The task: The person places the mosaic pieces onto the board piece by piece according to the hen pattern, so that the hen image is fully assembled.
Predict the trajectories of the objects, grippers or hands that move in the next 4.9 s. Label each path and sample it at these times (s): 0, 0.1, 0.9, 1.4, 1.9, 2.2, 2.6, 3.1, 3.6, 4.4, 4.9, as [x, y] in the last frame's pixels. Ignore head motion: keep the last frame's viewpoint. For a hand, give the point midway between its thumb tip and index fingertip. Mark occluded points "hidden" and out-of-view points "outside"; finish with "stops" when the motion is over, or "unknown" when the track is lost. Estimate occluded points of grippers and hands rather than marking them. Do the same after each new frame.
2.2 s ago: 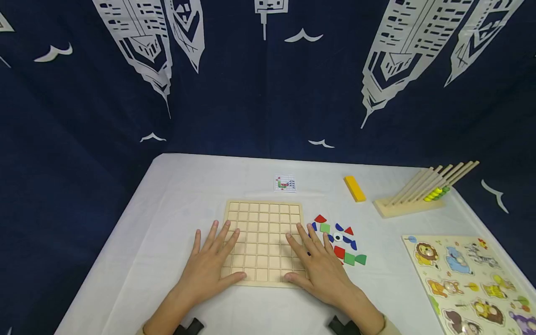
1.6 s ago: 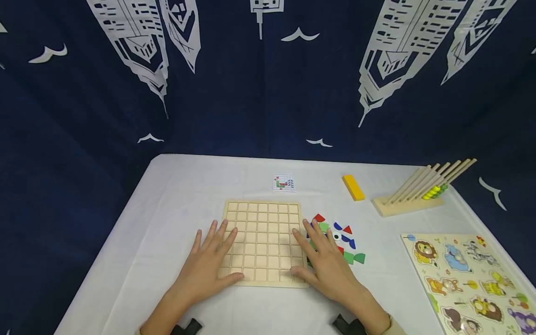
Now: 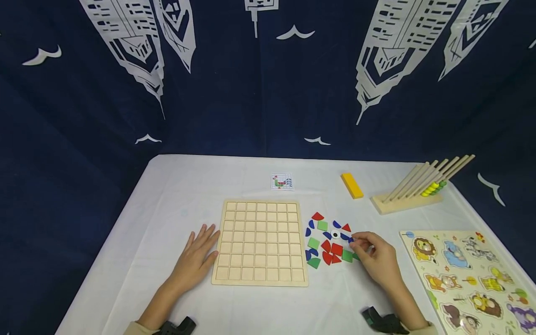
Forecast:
red triangle mosaic piece: [336, 260] [336, 260] [335, 259] [335, 251] [272, 217] [236, 218] [228, 223] stops
right hand: [357, 242] [354, 246] [339, 260] [341, 253] [279, 219] [245, 219] [235, 223] [234, 224] [244, 224] [341, 230] [340, 233]

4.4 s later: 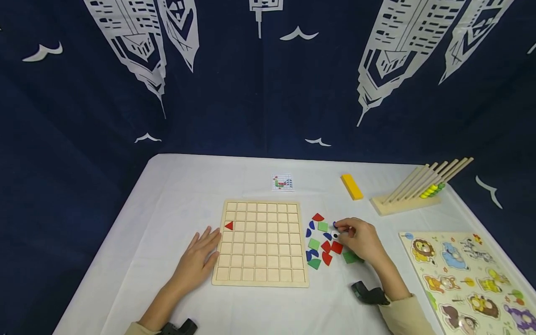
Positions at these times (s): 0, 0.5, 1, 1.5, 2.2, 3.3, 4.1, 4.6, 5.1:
white eye mosaic piece with black dot: [335, 235] [334, 234] [336, 233] [300, 214] [240, 222] stops
right hand: [342, 230] [340, 234] [341, 233] [305, 217] [246, 223] [268, 227] [338, 246] [334, 260] [328, 260]

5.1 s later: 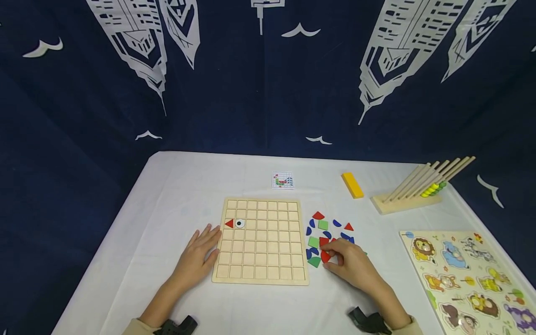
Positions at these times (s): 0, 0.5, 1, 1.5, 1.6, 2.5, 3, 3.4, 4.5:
red quarter-circle mosaic piece: [325, 256] [327, 258] [288, 213] [244, 208] [242, 210] [241, 214] stops
right hand: [328, 258] [333, 260] [296, 215] [251, 209] [249, 210] [256, 212] [303, 223] [334, 221] [338, 245]

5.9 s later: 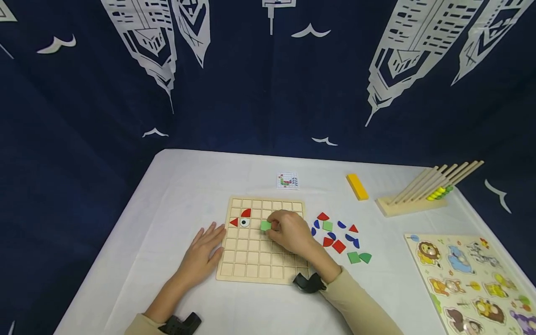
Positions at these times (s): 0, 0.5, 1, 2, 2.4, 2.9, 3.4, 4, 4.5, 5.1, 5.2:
light green square mosaic piece: [265, 226] [244, 231] stops
light green square mosaic piece: [327, 225] [327, 225] [327, 225] [327, 225] [327, 225] [327, 225] [328, 223] [254, 238] [243, 243] stops
right hand: [274, 228] [252, 233] [252, 234] [337, 225] [336, 226] [336, 227] [335, 227] [264, 237] [250, 244] [283, 254] [298, 258]

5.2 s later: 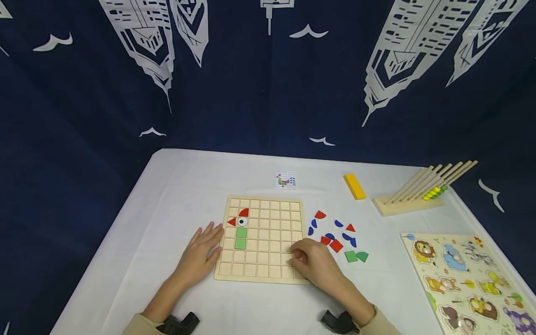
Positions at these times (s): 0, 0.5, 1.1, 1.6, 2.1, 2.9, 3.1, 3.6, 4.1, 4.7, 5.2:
green quarter-circle mosaic piece: [317, 261] [317, 261] [315, 259] [317, 254] [250, 257] [239, 255] stops
right hand: [296, 257] [325, 267] [321, 264] [326, 258] [262, 258] [248, 258] [249, 257] [263, 257] [337, 263] [360, 258] [357, 256]

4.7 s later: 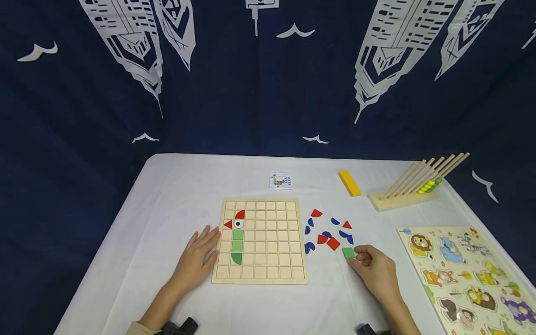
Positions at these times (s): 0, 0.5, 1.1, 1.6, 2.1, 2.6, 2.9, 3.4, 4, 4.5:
green square mosaic piece: [348, 252] [347, 251] [304, 248] [249, 258] stops
right hand: [358, 256] [354, 254] [312, 252] [257, 259] [255, 260] [264, 256] [299, 250] [366, 240] [361, 249] [358, 252]

